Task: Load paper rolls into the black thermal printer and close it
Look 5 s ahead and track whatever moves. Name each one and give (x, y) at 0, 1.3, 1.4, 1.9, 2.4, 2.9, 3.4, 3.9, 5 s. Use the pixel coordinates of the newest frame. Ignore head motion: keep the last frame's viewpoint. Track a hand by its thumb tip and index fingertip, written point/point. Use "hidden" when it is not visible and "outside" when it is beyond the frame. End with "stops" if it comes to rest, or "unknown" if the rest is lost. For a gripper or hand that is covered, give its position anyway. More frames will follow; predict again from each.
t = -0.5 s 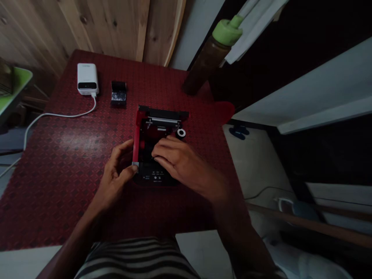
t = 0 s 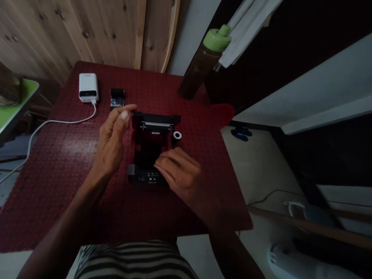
black paper roll with white end: (151, 153) hidden hidden hidden (151, 154) (151, 154) (152, 152) (204, 163) (177, 169)
left hand: (125, 112)/(135, 110) (135, 162)/(132, 143) (135, 162)/(133, 143) (135, 162)/(133, 143) (135, 162)/(134, 144) (134, 164)/(132, 145) stops
right hand: (159, 160)/(154, 170) (160, 185)/(173, 162) (156, 187)/(172, 162) (155, 188)/(172, 162) (163, 188)/(175, 162) (163, 147)/(154, 146) (148, 149)/(144, 151) (190, 169)/(191, 158) (172, 143)/(173, 135)

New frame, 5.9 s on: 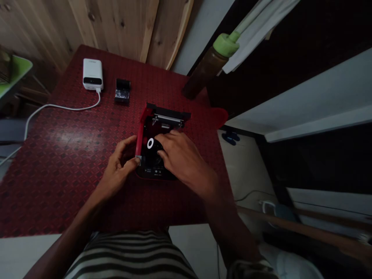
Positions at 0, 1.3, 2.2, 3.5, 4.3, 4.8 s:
right hand: (162, 149)/(154, 149) (169, 156)/(159, 156) (165, 165)/(158, 157) (162, 177)/(186, 157) (154, 145)/(146, 144) (159, 147)/(153, 144)

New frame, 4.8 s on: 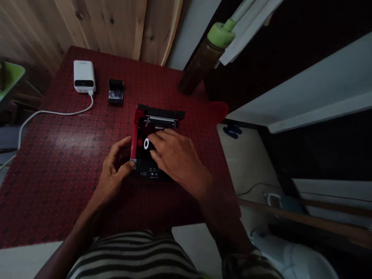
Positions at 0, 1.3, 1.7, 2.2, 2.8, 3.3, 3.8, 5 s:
black paper roll with white end: hidden (176, 162) (192, 160) (153, 147) (153, 147) (151, 148) (154, 150) hidden
black paper roll with white end: (152, 145) (179, 132) stops
left hand: (138, 159)/(133, 139) (136, 159)/(133, 137) (136, 158)/(133, 137) (137, 160)/(134, 139) (137, 159)/(134, 139) (137, 160)/(133, 139) (139, 104)/(141, 113) (137, 157)/(134, 139)
right hand: (155, 148)/(148, 146) (182, 167)/(179, 160) (187, 165)/(186, 155) (156, 150)/(147, 150) (153, 147)/(143, 147) (153, 154)/(151, 164) (166, 162)/(156, 166) (163, 180)/(180, 155)

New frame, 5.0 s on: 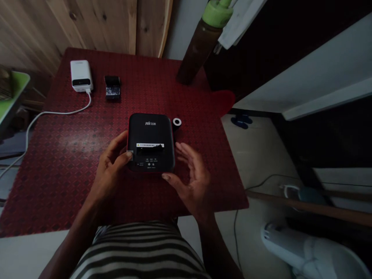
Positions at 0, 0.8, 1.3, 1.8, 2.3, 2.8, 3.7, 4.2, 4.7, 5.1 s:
black paper roll with white end: hidden hidden (148, 141) (145, 140) (145, 139) (197, 156) (174, 158) stops
black paper roll with white end: (177, 123) (177, 123) (177, 123) (177, 123) (177, 123) (177, 123) (177, 123) (189, 122) (146, 140) (146, 142)
right hand: (160, 171)/(176, 145) (153, 174)/(169, 152) (174, 155)/(172, 141) (149, 139)/(145, 144) (147, 140)/(144, 140) (191, 160)/(191, 155) (186, 139)/(183, 129) (181, 127)/(184, 121) (153, 145)/(144, 143) (156, 145)/(148, 148)

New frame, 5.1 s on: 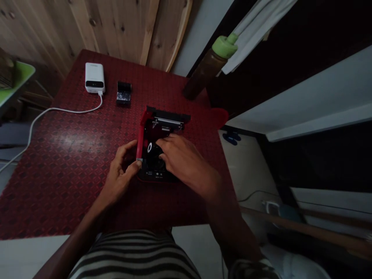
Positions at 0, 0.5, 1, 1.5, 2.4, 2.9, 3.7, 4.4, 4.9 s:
black paper roll with white end: (155, 149) (156, 147) (159, 149) hidden hidden hidden (158, 151) (155, 145) (209, 138)
left hand: (142, 159)/(139, 143) (142, 159)/(140, 142) (146, 111)/(143, 102) (147, 151)/(137, 131) (146, 158)/(140, 138) (146, 158)/(141, 138) stops
right hand: (164, 153)/(156, 155) (164, 150)/(148, 153) (171, 158)/(160, 161) (172, 166)/(162, 164) (169, 181)/(186, 156) (165, 180)/(184, 158) (179, 174)/(183, 156) (154, 149)/(147, 149) (198, 143)/(203, 133)

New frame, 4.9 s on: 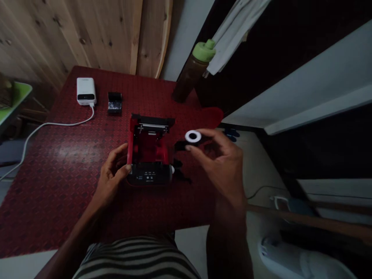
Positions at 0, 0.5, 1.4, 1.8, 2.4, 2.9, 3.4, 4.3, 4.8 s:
black paper roll with white end: (173, 170) (173, 170) (186, 167) (146, 152) (148, 152) (148, 153) hidden hidden hidden
black paper roll with white end: (192, 139) (175, 137) stops
left hand: (133, 162)/(129, 145) (132, 162)/(129, 145) (133, 163)/(130, 146) (133, 162)/(130, 146) (134, 162)/(130, 146) (132, 148)/(125, 133) (134, 143)/(128, 141) (136, 157)/(130, 143) (136, 161)/(129, 144)
right hand: (184, 145)/(188, 135) (167, 141)/(172, 136) (180, 170)/(176, 161) (150, 157)/(145, 156) (151, 154)/(137, 155) (150, 156)/(147, 164) (158, 171)/(148, 172) (165, 176)/(164, 162) (151, 184)/(164, 162)

